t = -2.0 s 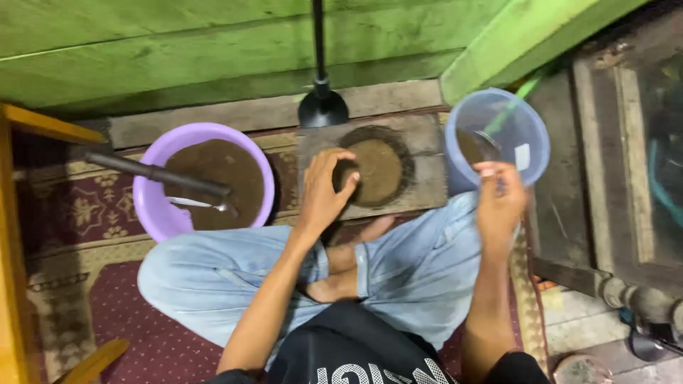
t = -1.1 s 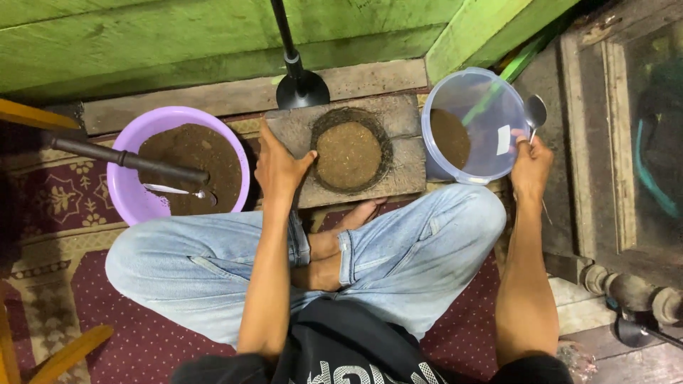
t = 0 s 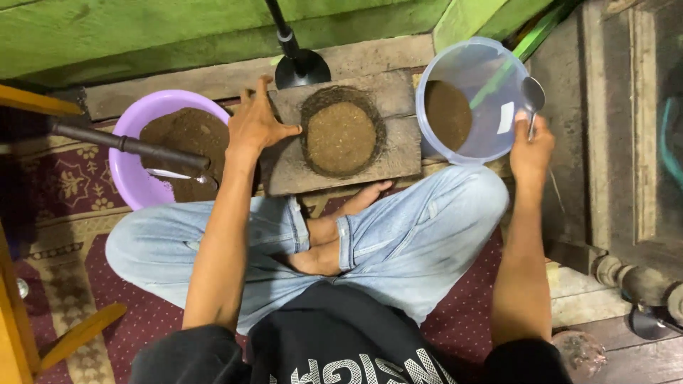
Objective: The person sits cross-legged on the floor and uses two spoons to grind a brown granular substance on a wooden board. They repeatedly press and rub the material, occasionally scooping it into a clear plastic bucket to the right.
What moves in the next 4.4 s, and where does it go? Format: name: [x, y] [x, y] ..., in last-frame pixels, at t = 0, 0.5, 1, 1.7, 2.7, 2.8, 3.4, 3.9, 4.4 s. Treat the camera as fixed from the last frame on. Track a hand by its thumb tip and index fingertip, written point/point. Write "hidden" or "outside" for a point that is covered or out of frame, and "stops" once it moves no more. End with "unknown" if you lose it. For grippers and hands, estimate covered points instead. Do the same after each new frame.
wooden mortar block: [341, 133] [338, 136] [330, 141] [310, 138] [310, 134] [312, 135] [322, 137] [324, 142] [310, 151]
clear plastic bucket: [474, 102] [440, 111] stops
metal spoon: [533, 107] [432, 163] [415, 155] [570, 93] [375, 183] [375, 184] [401, 127] [400, 133] [383, 130]
left hand: [303, 134]/[270, 82] [263, 93]/[273, 89] [248, 112]/[255, 109] [220, 109]/[228, 108] [224, 106]/[225, 101] [223, 107]/[225, 101] [239, 158]/[246, 153] [268, 111]/[286, 110] [282, 175]/[261, 119]
right hand: [521, 119]/[520, 118] [410, 185]/[439, 169] [390, 180]/[420, 160] [540, 93]/[546, 105] [366, 212]/[351, 187] [368, 199]/[365, 177] [389, 148]/[394, 133] [388, 145]/[396, 129] [369, 143]/[379, 122]

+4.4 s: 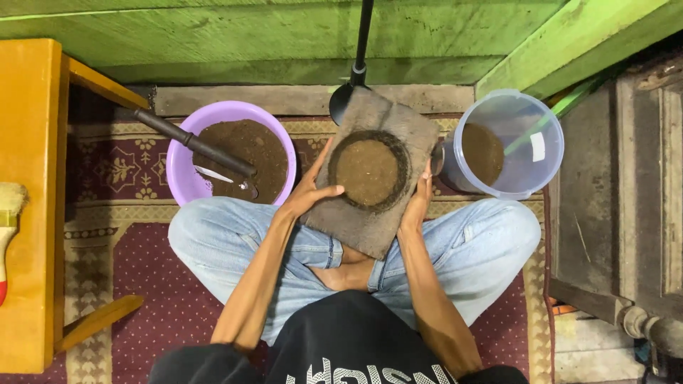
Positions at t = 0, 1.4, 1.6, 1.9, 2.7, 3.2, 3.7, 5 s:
wooden mortar block: [369, 171] [335, 158] [335, 158] [336, 160] [342, 160] [336, 159] [339, 156] [321, 152]
clear plastic bucket: [505, 145] [439, 152] stops
metal spoon: [437, 162] [386, 169] [391, 172] [379, 200] [395, 191] [397, 187] [396, 191] [334, 130]
left hand: [344, 188]/[332, 136] [308, 173]/[288, 145] [291, 173]/[287, 148] [274, 168]/[287, 143] [279, 94]/[305, 91] [276, 96]/[293, 83] [294, 82]/[309, 78] [269, 92]/[282, 88]
right hand: [424, 171]/[432, 155] [390, 179]/[399, 183] [390, 185]/[394, 165] [382, 211]/[388, 191] [396, 202]/[403, 220] [394, 196]/[392, 185] [392, 200]/[389, 191] [356, 148]/[347, 129]

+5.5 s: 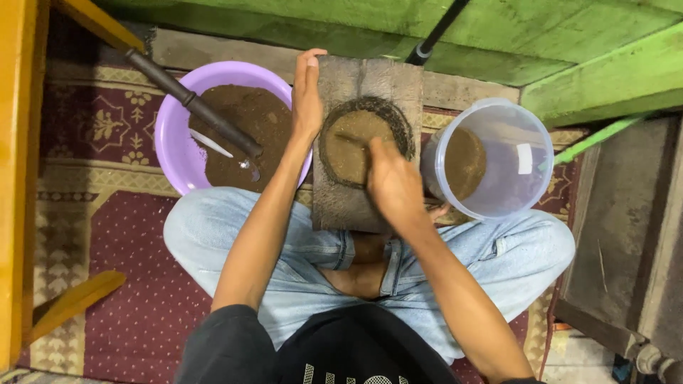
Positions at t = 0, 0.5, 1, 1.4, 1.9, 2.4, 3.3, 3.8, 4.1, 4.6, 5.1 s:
metal spoon: [357, 142] [393, 172] [403, 186] [403, 182] [409, 180] [401, 161] [392, 152] [382, 172] [382, 129] [387, 184] [389, 174]
metal spoon: [225, 153] [225, 153] [228, 158] [217, 159] [182, 178] [314, 115] [339, 143] [333, 157] [345, 122] [335, 170] [340, 154]
left hand: [311, 61]/[326, 56] [177, 133]/[179, 135] [198, 144]/[203, 144] [161, 167]/[173, 161] [133, 198]/[141, 188] [282, 144]/[280, 142] [306, 166]/[323, 153] [310, 182]/[326, 168] [322, 148]/[338, 124] [307, 194]/[327, 174] [313, 182]/[334, 162]
right hand: [387, 168]/[376, 155] [413, 189]/[402, 173] [421, 203]/[411, 188] [421, 200]/[412, 185] [426, 199]/[418, 184] [418, 176]/[407, 164] [419, 174]/[399, 152] [409, 193]/[388, 176] [405, 152]/[385, 133] [399, 203]/[384, 195] [420, 189]/[397, 175]

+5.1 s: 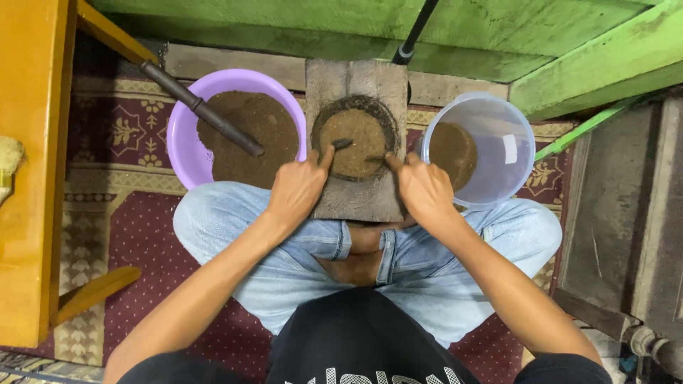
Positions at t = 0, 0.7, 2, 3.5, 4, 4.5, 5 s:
metal spoon: [381, 160] [373, 164] [381, 163] [374, 174] [365, 160] [356, 138] [370, 119]
metal spoon: [337, 145] [329, 153] [352, 167] [325, 152] [326, 161] [327, 139] [331, 122]
left hand: [310, 169]/[330, 150] [303, 179]/[321, 159] [328, 190]/[347, 170] [303, 175]/[315, 153] [308, 185]/[318, 168] [315, 162]/[323, 143] [307, 144]/[320, 122]
right hand: [410, 173]/[389, 161] [399, 182]/[381, 165] [401, 183]/[388, 165] [395, 186]/[378, 179] [383, 180]/[368, 165] [376, 161]/[364, 141] [391, 133]/[375, 119]

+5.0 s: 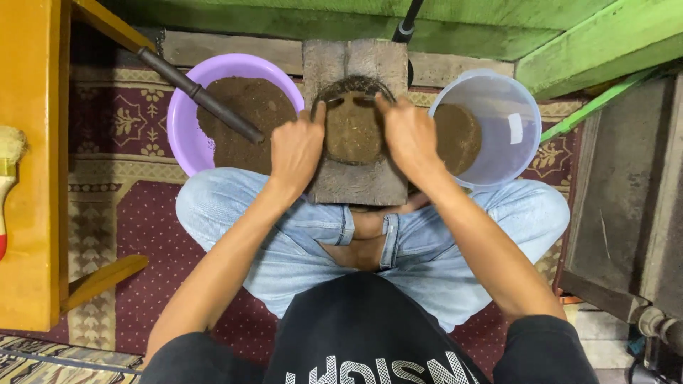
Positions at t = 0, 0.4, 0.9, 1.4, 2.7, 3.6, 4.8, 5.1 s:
metal spoon: [370, 99] [374, 153] [376, 124] [366, 99] [374, 105] [378, 139] [366, 104] [384, 148]
metal spoon: [330, 103] [340, 155] [348, 125] [339, 96] [342, 100] [338, 134] [342, 105] [362, 153]
left hand: [306, 127]/[319, 103] [315, 176]/[332, 157] [327, 158]/[342, 132] [318, 121]/[333, 97] [322, 130]/[332, 105] [324, 169]/[333, 140] [338, 136]/[339, 108] [348, 181]/[355, 157]
right hand: [391, 114]/[375, 99] [400, 171]/[383, 157] [396, 152]/[384, 131] [388, 115]/[373, 101] [395, 124]/[378, 112] [399, 161]/[382, 143] [382, 123]/[372, 106] [394, 158]/[391, 152]

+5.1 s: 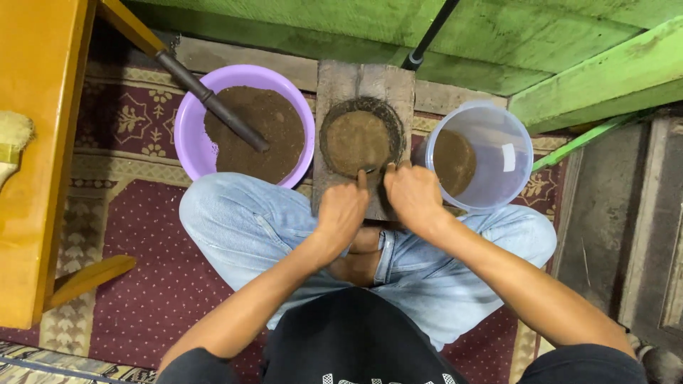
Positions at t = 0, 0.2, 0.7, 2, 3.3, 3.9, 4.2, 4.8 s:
metal spoon: [388, 167] [381, 130] [381, 173] [379, 136] [375, 117] [387, 149] [372, 167] [366, 165]
metal spoon: [367, 171] [347, 137] [354, 159] [338, 142] [343, 117] [338, 147] [336, 165] [339, 165]
left hand: [352, 197]/[360, 174] [331, 159]/[338, 134] [336, 183]/[346, 162] [318, 156]/[327, 139] [327, 134]/[334, 115] [331, 149]/[323, 149] [326, 156]/[326, 161] [322, 154]/[324, 157]
right hand: [398, 177]/[394, 171] [395, 140]/[385, 130] [390, 188]/[390, 180] [401, 156]/[384, 142] [396, 140]/[379, 124] [407, 156]/[404, 160] [388, 163]/[388, 162] [388, 159]/[394, 157]

